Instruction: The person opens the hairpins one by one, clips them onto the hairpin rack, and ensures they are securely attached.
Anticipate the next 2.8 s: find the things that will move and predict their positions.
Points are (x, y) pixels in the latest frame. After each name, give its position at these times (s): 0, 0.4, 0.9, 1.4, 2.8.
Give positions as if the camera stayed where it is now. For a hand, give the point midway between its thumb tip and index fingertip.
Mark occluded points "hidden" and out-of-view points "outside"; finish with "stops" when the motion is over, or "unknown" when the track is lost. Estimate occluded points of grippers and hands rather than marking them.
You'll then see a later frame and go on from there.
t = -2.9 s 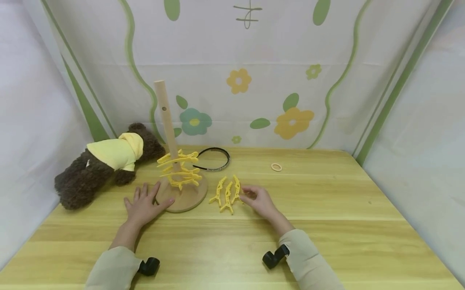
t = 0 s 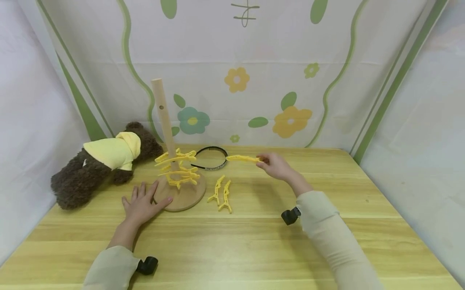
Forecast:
yellow hair clip: (245, 159) (239, 146) (216, 136) (188, 139) (173, 144)
right hand: (256, 161) (251, 148) (228, 141) (200, 142) (182, 145)

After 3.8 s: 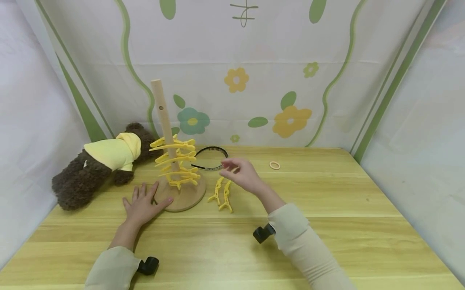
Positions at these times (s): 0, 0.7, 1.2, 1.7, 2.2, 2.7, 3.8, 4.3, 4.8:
yellow hair clip: (227, 194) (227, 195) (228, 191) (235, 189) (237, 189) (241, 190) (238, 146) (217, 128) (195, 126)
right hand: (218, 169) (227, 207) (236, 203) (246, 196) (244, 200) (251, 194) (251, 149) (231, 130) (211, 127)

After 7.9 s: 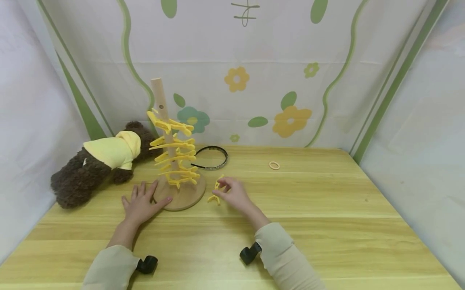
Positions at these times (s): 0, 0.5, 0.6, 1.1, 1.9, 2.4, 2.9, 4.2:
yellow hair clip: (217, 188) (217, 188) (217, 186) (222, 185) (225, 187) (230, 181) (235, 153) (192, 105)
right hand: (214, 188) (217, 201) (219, 200) (233, 193) (232, 194) (239, 185) (247, 156) (213, 107)

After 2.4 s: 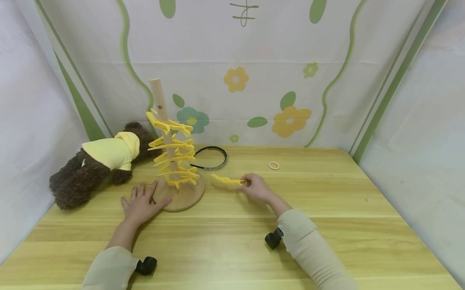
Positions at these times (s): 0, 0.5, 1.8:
yellow hair clip: (230, 181) (235, 153) (191, 105)
right hand: (238, 185) (246, 156) (213, 107)

